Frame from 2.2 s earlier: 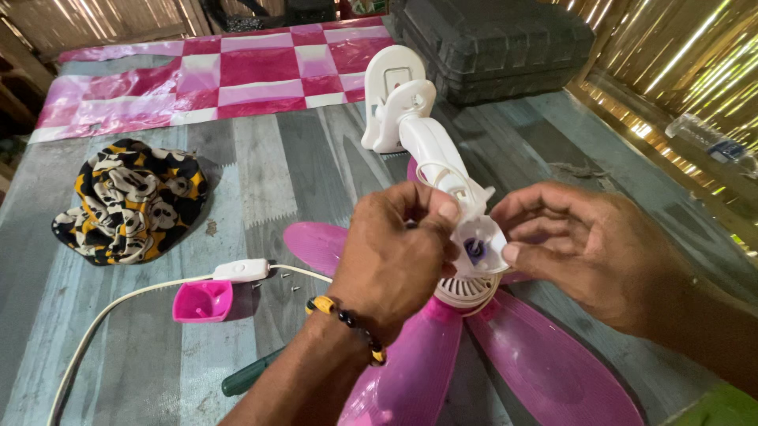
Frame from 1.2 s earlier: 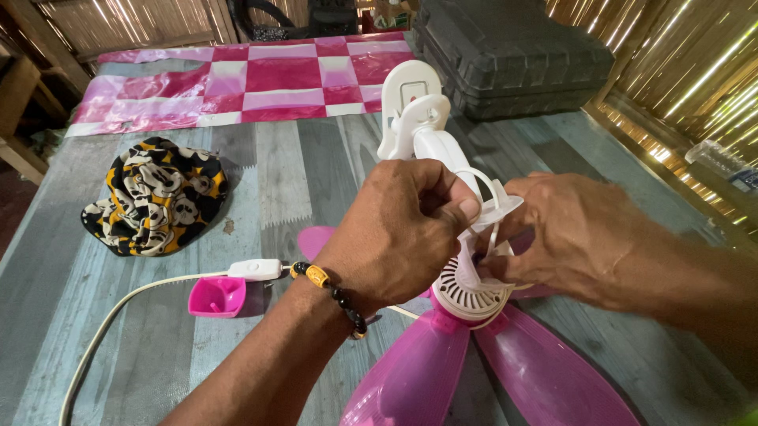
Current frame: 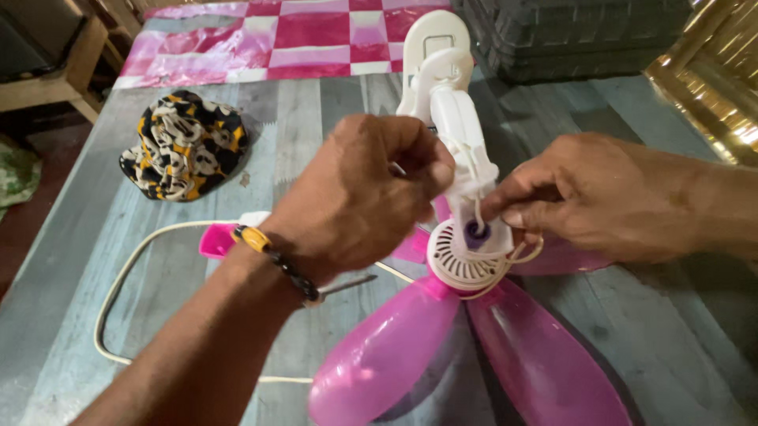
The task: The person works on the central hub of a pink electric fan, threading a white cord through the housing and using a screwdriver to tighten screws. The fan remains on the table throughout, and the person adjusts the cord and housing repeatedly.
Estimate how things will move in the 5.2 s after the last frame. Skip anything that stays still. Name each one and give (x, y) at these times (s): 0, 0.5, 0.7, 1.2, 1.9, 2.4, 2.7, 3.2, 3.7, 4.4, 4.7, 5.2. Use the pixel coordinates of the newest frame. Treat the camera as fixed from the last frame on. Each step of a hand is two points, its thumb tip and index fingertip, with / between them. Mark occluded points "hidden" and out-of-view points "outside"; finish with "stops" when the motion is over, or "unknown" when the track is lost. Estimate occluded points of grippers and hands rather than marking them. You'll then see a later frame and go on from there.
pink clip fan with white housing: (469, 254) (484, 267) (484, 267) (482, 272) (461, 283) (465, 275) (465, 274) (469, 263) (460, 279) (456, 281) (455, 282) (459, 276)
small white plastic housing cover: (471, 178) (492, 153) (476, 155) (475, 160) (469, 167) (469, 168) (465, 170) (458, 172) (466, 181) (467, 201) stops
white power cord with switch: (476, 207) (497, 216) (494, 196) (487, 196) (491, 211) (495, 204) (490, 207) (484, 205) (489, 214) (495, 222) stops
left hand: (445, 169)/(433, 187) (473, 152)/(453, 169) (454, 152)/(433, 176) (451, 159)/(433, 177) (444, 167)/(427, 184) (443, 166)/(421, 185) (437, 171)/(423, 183) (434, 165)/(431, 174) (430, 176)/(419, 182) (429, 196)/(426, 197) (435, 202)/(429, 207) (432, 200)/(421, 208)
right hand: (511, 220)/(495, 220) (520, 171)/(512, 153) (517, 204)/(515, 186) (490, 244)/(535, 224) (483, 256)/(510, 243) (477, 263)/(491, 243) (531, 217)/(526, 196) (507, 233)/(527, 218) (486, 254)/(526, 218) (491, 274)/(543, 229) (466, 273)/(528, 240) (479, 261)/(517, 242)

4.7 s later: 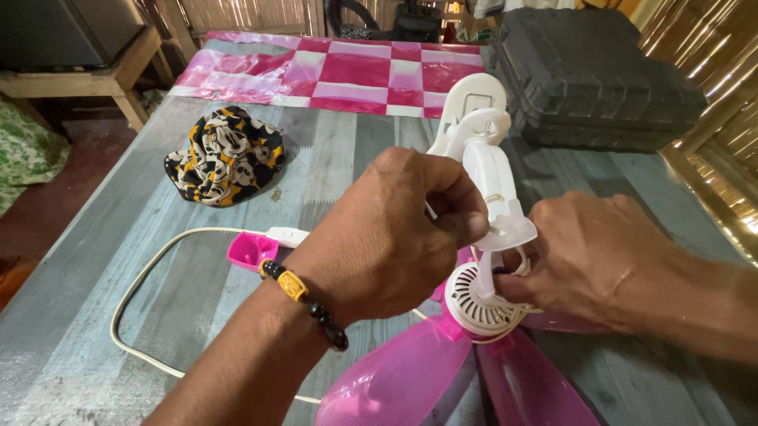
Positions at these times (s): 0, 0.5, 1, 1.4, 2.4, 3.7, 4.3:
pink clip fan with white housing: (481, 301) (485, 296) (485, 296) (485, 294) (489, 304) (505, 305) (505, 305)
small white plastic housing cover: (506, 232) (500, 231) (498, 231) (490, 232) (507, 248) (535, 232) (527, 237)
white power cord with switch: (522, 258) (520, 254) (519, 255) (486, 199) (490, 188) (528, 216) (507, 204)
left hand: (471, 223)/(463, 228) (469, 222)/(455, 228) (471, 223)/(458, 235) (462, 221)/(451, 230) (486, 249)/(478, 235) (506, 240)/(518, 230) (476, 309)/(508, 277)
right hand: (482, 300)/(544, 276) (495, 289)/(532, 276) (493, 286)/(531, 287) (553, 249)/(537, 224) (538, 273)/(532, 254) (537, 263)/(523, 248) (566, 207)/(536, 219)

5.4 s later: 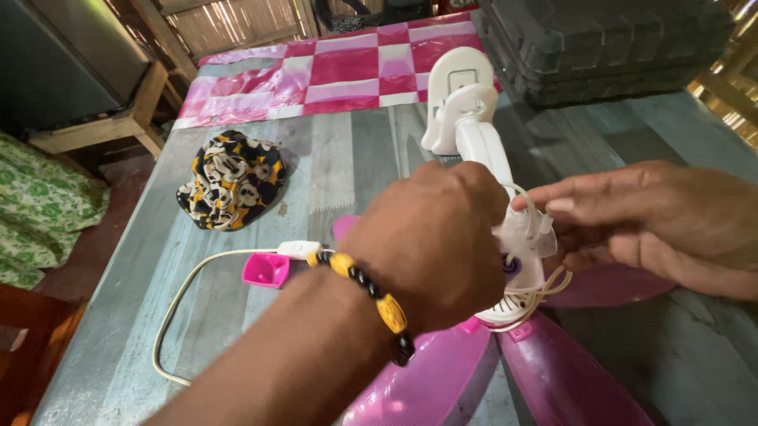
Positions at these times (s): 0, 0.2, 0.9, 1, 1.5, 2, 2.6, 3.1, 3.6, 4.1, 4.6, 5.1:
pink clip fan with white housing: (513, 298) (513, 298) (513, 298) (513, 298) (514, 307) (516, 307) (512, 308) (511, 302) (495, 301) (457, 307) (453, 293) (450, 299)
small white plastic housing cover: (533, 232) (521, 243) (515, 269) (514, 270) (521, 274) (518, 270) (516, 277) (515, 268) (500, 269) (462, 273) (458, 258) (460, 262)
white power cord with switch: (523, 196) (513, 198) (479, 206) (475, 207) (478, 229) (479, 235) (500, 232) (503, 224) (502, 225) (464, 220) (453, 220) (442, 199)
left hand: (489, 259)/(474, 236) (508, 250)/(512, 223) (492, 264)/(488, 257) (493, 265)/(487, 258) (500, 271)/(493, 267) (497, 264)/(484, 256) (489, 264)/(486, 258) (484, 257)/(483, 258) (477, 260)/(476, 257) (431, 261)/(431, 258) (435, 246)/(439, 239) (436, 254)/(441, 238)
right hand: (561, 198)/(528, 209) (559, 217)/(533, 218) (551, 264)/(539, 248) (549, 266)/(540, 256) (548, 271)/(541, 255) (551, 256)/(539, 254) (549, 264)/(547, 251) (552, 258)/(548, 247) (523, 263)/(517, 252) (492, 270)/(476, 250) (480, 260)/(474, 242) (467, 249)/(483, 243)

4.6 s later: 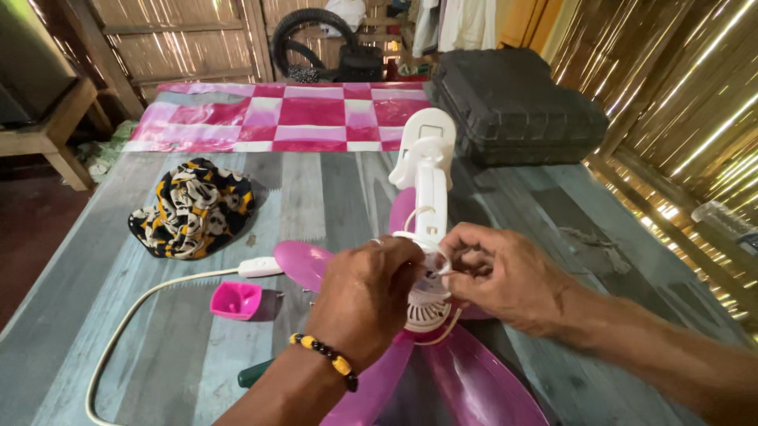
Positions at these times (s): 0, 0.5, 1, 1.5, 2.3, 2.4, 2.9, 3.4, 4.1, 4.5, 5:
pink clip fan with white housing: (426, 310) (425, 316) (423, 331) (427, 330) (434, 346) (426, 347) (416, 334) (437, 325) (437, 310) stops
small white plastic housing cover: (430, 279) (432, 283) (432, 294) (438, 293) (419, 293) (417, 297) (410, 292) (419, 282) (416, 249) (415, 223) (422, 217)
white power cord with switch: (429, 245) (421, 228) (431, 239) (436, 243) (399, 262) (402, 267) (402, 257) (400, 251) (379, 235) (382, 229) (432, 262)
left hand: (414, 267)/(417, 261) (416, 274)/(419, 261) (415, 274)/(414, 274) (418, 273)/(422, 264) (448, 318)/(432, 298) (450, 312)/(435, 307) (411, 314)/(418, 287) (438, 290)/(425, 274) (407, 234)/(350, 228) (403, 267)/(388, 251) (423, 296)/(433, 278)
right hand: (446, 282)/(440, 268) (437, 272)/(448, 269) (445, 277)/(452, 263) (461, 282)/(463, 276) (435, 289)/(435, 274) (435, 293)/(432, 278) (441, 298)/(436, 284) (454, 276)/(438, 261) (445, 269)/(401, 219) (434, 242)/(410, 220) (437, 231)/(417, 216)

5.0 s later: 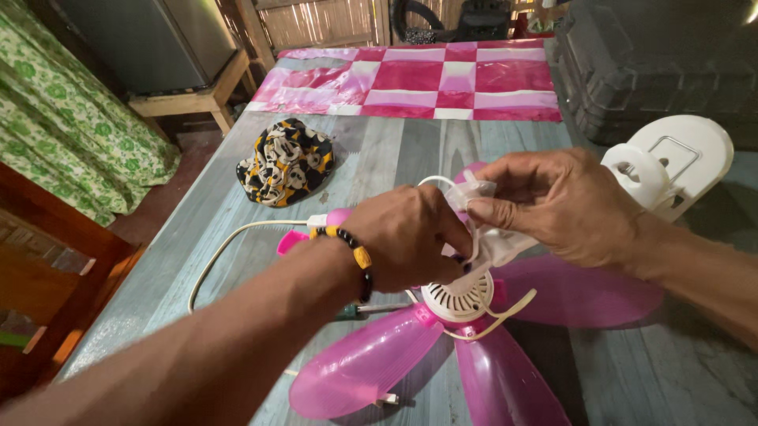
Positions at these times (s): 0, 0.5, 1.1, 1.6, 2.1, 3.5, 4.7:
small white plastic housing cover: (470, 192) (475, 184) (475, 187) (476, 186) (467, 197) (458, 250) (412, 209)
white power cord with switch: (471, 243) (481, 249) (480, 260) (481, 252) (474, 238) (418, 221) (428, 238)
left hand: (451, 276)/(470, 260) (450, 260)/(490, 239) (447, 281)/(443, 266) (455, 286)/(441, 270) (443, 265)/(450, 265) (462, 267)/(432, 252) (402, 215)/(384, 237)
right hand: (482, 210)/(467, 190) (476, 212)/(470, 196) (468, 216)/(464, 193) (471, 209)/(470, 204) (477, 214)/(469, 195) (487, 256)/(466, 230) (471, 264)/(487, 256)

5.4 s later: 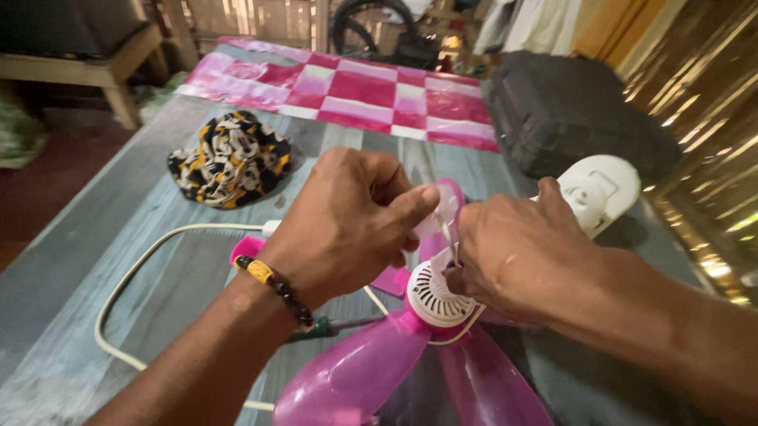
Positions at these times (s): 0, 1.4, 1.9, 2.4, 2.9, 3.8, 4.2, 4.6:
pink clip fan with white housing: (441, 293) (438, 280) (446, 295) (446, 295) (480, 301) stops
small white plastic housing cover: (441, 204) (401, 232) (421, 210) (460, 191) (465, 184) (461, 189) (451, 191) (476, 187)
white power cord with switch: (450, 243) (435, 243) (447, 214) (464, 226) (481, 206) (485, 214) (475, 193) (496, 198)
left hand: (432, 191)/(403, 228) (398, 212)/(380, 245) (411, 202)/(402, 232) (421, 229)/(416, 221) (470, 254)/(460, 254) (493, 260)/(480, 269) (483, 256)/(474, 250) (479, 253)/(472, 242)
right hand: (447, 284)/(481, 258) (478, 276)/(490, 264) (479, 245)/(451, 216) (472, 201)/(463, 213) (489, 185)/(460, 188) (484, 191)/(458, 205) (477, 199)/(452, 197) (491, 202)/(497, 194)

